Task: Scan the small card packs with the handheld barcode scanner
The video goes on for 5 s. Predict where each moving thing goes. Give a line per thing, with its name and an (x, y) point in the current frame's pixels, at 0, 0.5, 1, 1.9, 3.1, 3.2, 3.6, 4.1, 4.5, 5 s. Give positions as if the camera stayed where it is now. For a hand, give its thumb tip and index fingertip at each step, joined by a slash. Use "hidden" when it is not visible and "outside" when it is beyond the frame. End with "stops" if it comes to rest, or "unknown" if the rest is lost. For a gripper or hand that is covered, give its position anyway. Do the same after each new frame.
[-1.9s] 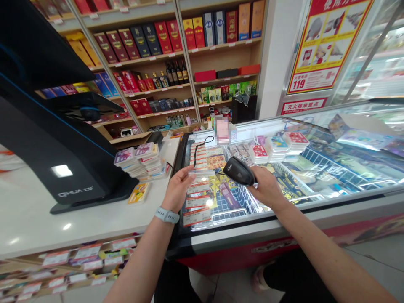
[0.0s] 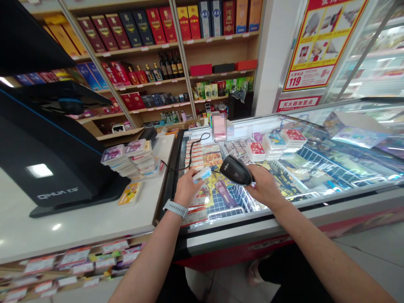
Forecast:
blue card pack: (203, 175) (196, 166) (202, 144) stops
left hand: (204, 181)/(201, 175) (197, 171)/(193, 165) (204, 152)/(199, 147) (201, 152)/(198, 148) stops

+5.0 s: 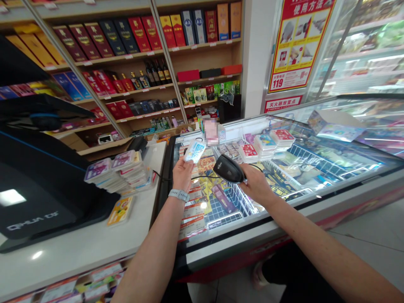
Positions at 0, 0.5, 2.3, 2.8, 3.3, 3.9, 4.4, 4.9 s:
black handheld barcode scanner: (229, 170) (229, 169) (236, 163) (236, 163) (233, 166) stops
blue card pack: (195, 152) (195, 153) (249, 147) stops
yellow card pack: (120, 211) (120, 211) (120, 211) (120, 211) (120, 211) (122, 208) (123, 221) hidden
left hand: (195, 161)/(191, 157) (195, 161)/(191, 156) (248, 155)/(251, 152) (250, 157)/(253, 152) (228, 178)/(231, 169) (142, 209)/(133, 198) (125, 229)/(118, 222) unknown
right hand: (239, 179)/(235, 171) (239, 179)/(236, 171) (243, 173)/(243, 166) (242, 174)/(242, 165) (239, 176)/(239, 167) stops

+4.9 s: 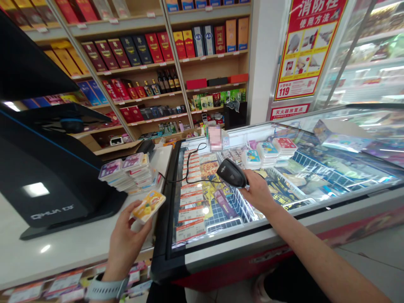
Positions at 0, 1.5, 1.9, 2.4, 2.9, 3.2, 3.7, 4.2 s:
black handheld barcode scanner: (232, 174) (232, 174) (232, 174) (231, 175) (231, 176) (230, 177) (227, 181) (226, 182)
right hand: (240, 184)/(238, 174) (240, 184)/(238, 175) (240, 184)/(238, 175) (240, 184)/(238, 176) (240, 186)/(237, 176) (238, 187)/(235, 178) (236, 189)/(232, 179) (235, 191)/(231, 181)

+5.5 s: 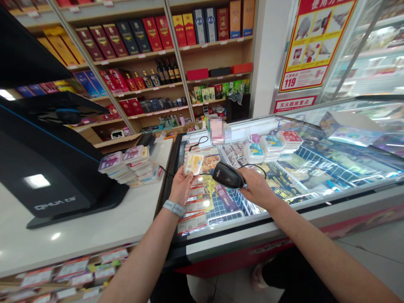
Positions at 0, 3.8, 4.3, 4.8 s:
black handheld barcode scanner: (229, 176) (237, 167) (236, 167) (234, 169)
yellow card pack: (194, 163) hidden (264, 148) (264, 148)
right hand: (238, 184)/(233, 175) (242, 177)/(244, 168) stops

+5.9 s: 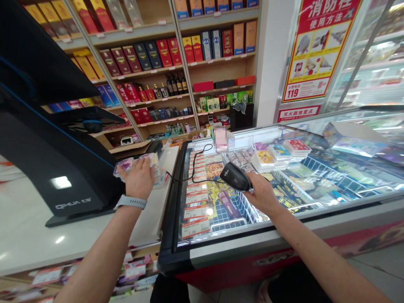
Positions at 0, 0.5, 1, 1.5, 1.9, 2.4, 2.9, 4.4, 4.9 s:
purple card pack: (148, 159) (151, 161) (163, 163) (191, 172) (197, 178) (189, 182) (195, 183) (194, 172) (194, 173)
left hand: (151, 168)/(150, 159) (146, 168)/(148, 158) (161, 168)/(160, 164) (191, 176)/(188, 172) (194, 182)/(192, 178) (187, 180)/(188, 176) (195, 186)/(192, 173) (198, 180)/(195, 174) (199, 180)/(196, 174)
right hand: (243, 187)/(241, 178) (243, 187)/(241, 178) (244, 188)/(241, 178) (244, 187)/(241, 178) (244, 187)/(242, 178) (242, 187)/(241, 178) (242, 187)/(241, 178) (240, 191)/(237, 182) (239, 192)/(235, 184)

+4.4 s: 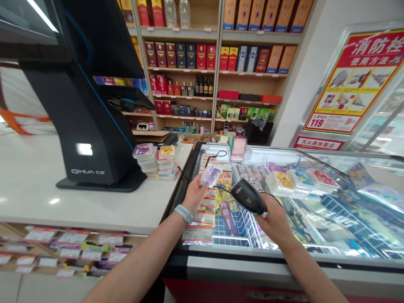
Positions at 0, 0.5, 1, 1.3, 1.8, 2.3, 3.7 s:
black handheld barcode scanner: (248, 197) (246, 198) (246, 199) (246, 200) (246, 199) (246, 199) (263, 194)
purple card pack: (211, 175) (212, 176) (211, 176) (211, 176) (210, 176) (209, 175) (281, 172)
left hand: (212, 184)/(210, 177) (213, 185)/(211, 177) (211, 185)/(210, 177) (212, 184)/(210, 177) (211, 183)/(210, 177) (212, 184)/(207, 176) (278, 183)/(285, 179)
right hand: (255, 209)/(253, 198) (253, 210)/(251, 200) (253, 211)/(251, 200) (253, 211)/(251, 200) (253, 212)/(251, 201) (253, 211)/(251, 200) (265, 204)/(268, 197)

